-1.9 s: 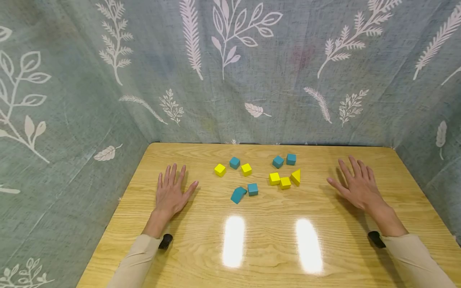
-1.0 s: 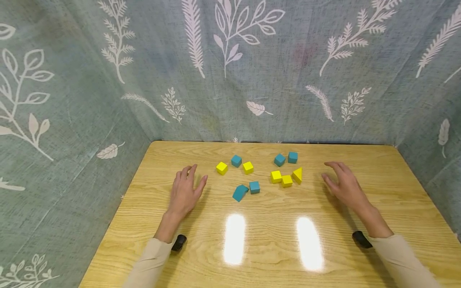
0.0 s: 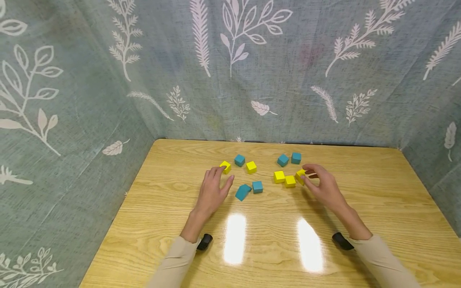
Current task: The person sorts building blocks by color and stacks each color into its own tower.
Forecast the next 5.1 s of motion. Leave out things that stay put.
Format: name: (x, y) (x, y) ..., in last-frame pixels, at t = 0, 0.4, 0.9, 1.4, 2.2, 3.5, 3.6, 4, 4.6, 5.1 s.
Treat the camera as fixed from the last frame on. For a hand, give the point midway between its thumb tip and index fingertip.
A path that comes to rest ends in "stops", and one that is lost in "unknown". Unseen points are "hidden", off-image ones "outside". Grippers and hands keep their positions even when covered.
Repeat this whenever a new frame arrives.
blue cube: (258, 187) (258, 187) (258, 187) (258, 187) (261, 193) (256, 213) (256, 214) (251, 214) stops
left hand: (225, 172) (235, 176) (246, 180) (253, 186) (257, 194) (251, 217) (250, 217) (247, 217) stops
right hand: (299, 173) (286, 175) (272, 179) (260, 185) (259, 194) (252, 216) (251, 216) (246, 216) (244, 216) (246, 210)

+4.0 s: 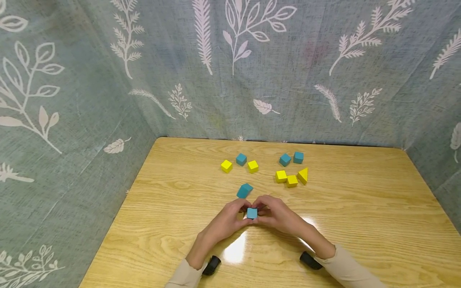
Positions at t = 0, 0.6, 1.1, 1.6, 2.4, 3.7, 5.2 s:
blue cube: (285, 160) (285, 160) (285, 160) (285, 160) (284, 160) (281, 162) (266, 206)
right hand: (248, 216) (245, 216) (247, 210) (259, 186) (277, 157) (274, 162) (260, 206)

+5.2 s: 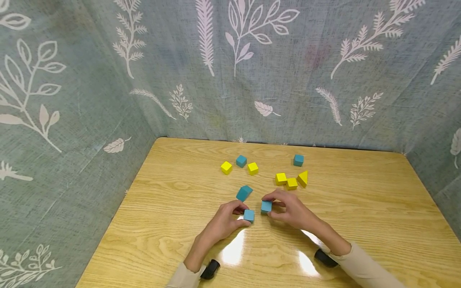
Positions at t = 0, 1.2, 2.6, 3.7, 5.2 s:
blue cube: (267, 208) (259, 217) stops
blue cube: (241, 161) (241, 161) (241, 161) (241, 160) (251, 163)
right hand: (260, 208) (253, 219) (244, 172) (234, 161) (244, 164)

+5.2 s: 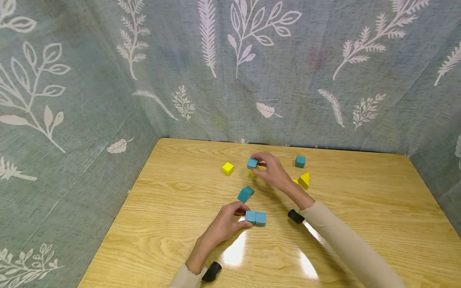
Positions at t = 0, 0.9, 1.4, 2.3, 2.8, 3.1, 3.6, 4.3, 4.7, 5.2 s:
blue cube: (252, 164) (259, 184) (261, 197) (252, 213) stops
right hand: (246, 165) (253, 184) (254, 199) (245, 215) (244, 216) (244, 216) (253, 202) (271, 179) (281, 169) (289, 162)

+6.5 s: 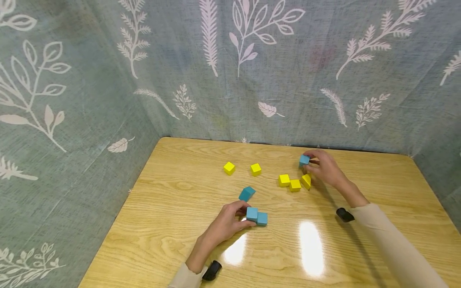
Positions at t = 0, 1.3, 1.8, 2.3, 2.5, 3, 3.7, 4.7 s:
blue cube: (304, 161) (297, 180) (289, 192) (276, 205) (272, 209) (264, 215) stops
right hand: (300, 161) (291, 181) (283, 194) (270, 206) (265, 211) (257, 217) (257, 213) (245, 192)

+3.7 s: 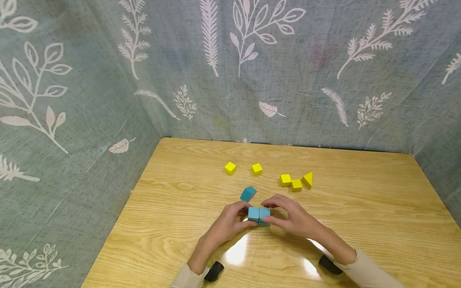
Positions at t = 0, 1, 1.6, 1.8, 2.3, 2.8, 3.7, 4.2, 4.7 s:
blue triangular block: (249, 194) (248, 195) (248, 194) (250, 194) (259, 192) (265, 197) (259, 211) stops
right hand: (259, 213) (246, 192) (245, 194) (247, 194) (256, 194) (261, 200) (254, 214) stops

